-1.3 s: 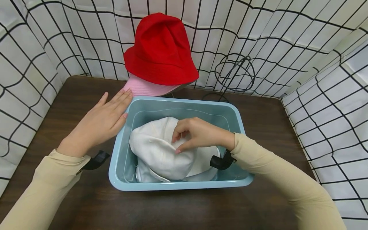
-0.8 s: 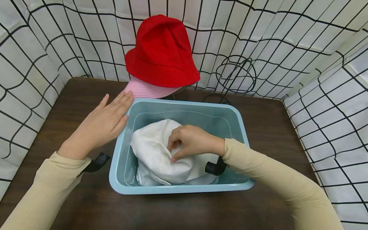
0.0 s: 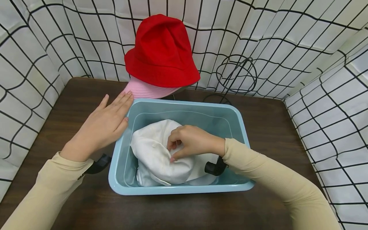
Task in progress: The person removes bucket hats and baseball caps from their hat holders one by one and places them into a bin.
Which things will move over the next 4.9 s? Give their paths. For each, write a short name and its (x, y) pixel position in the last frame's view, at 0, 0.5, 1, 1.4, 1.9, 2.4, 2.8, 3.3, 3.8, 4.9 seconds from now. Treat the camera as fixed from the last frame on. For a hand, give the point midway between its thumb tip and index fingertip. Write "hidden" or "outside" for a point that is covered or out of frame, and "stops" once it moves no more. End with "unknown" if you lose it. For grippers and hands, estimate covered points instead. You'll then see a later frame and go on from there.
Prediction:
right hand: (164, 155) (163, 150) (165, 138) (169, 123) (173, 99) (173, 80) (172, 66) (168, 40) (162, 24) (158, 27)

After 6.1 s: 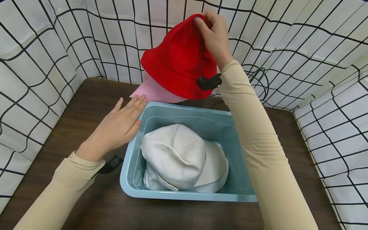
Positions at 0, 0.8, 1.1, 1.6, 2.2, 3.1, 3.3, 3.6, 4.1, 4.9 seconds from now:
red bucket hat: (182, 60) (196, 60) (200, 63) (204, 65) (203, 81) (215, 102) (214, 109) (211, 125) (210, 146) (199, 157)
right hand: (188, 22) (202, 18) (207, 21) (215, 20) (211, 41) (221, 55) (218, 62) (215, 77) (219, 93) (187, 111)

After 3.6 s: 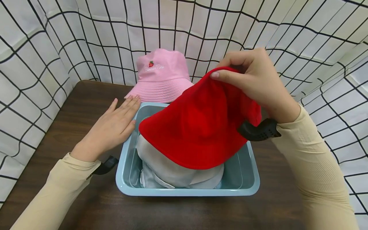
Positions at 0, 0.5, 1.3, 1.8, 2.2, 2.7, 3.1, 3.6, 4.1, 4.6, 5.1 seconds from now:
red bucket hat: (202, 121) (202, 142) (193, 155) (185, 156) (181, 153) (183, 159) (183, 159) (179, 162) (176, 163) (176, 163) (179, 162)
right hand: (205, 76) (210, 91) (180, 110) (169, 114) (169, 116) (170, 113) (178, 136) (165, 163) (158, 164) (160, 156) (161, 151)

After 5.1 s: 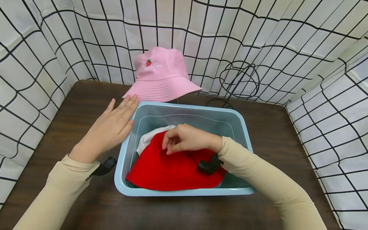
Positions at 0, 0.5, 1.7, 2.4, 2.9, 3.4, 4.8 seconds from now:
right hand: (159, 151) (162, 138) (175, 71) (169, 53) (166, 49) (165, 50) (158, 52)

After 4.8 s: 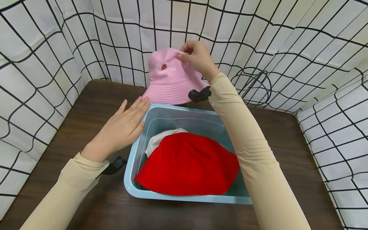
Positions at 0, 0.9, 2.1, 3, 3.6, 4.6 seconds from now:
pink strawberry bucket hat: (174, 77) (177, 55) (182, 69) (196, 49) (213, 52) (248, 55)
right hand: (172, 56) (190, 31) (186, 53) (206, 31) (225, 32) (268, 33)

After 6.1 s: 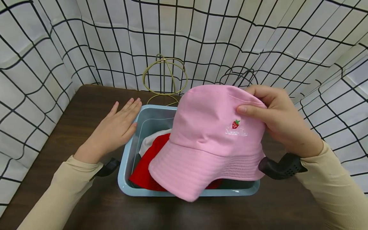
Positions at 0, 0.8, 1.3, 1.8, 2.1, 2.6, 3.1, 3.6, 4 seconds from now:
pink strawberry bucket hat: (212, 139) (190, 129) (187, 123) (181, 125) (179, 126) (178, 128) (186, 124) (197, 137) (188, 138)
right hand: (228, 108) (197, 111) (191, 101) (181, 103) (179, 108) (176, 110) (186, 108) (195, 112) (182, 117)

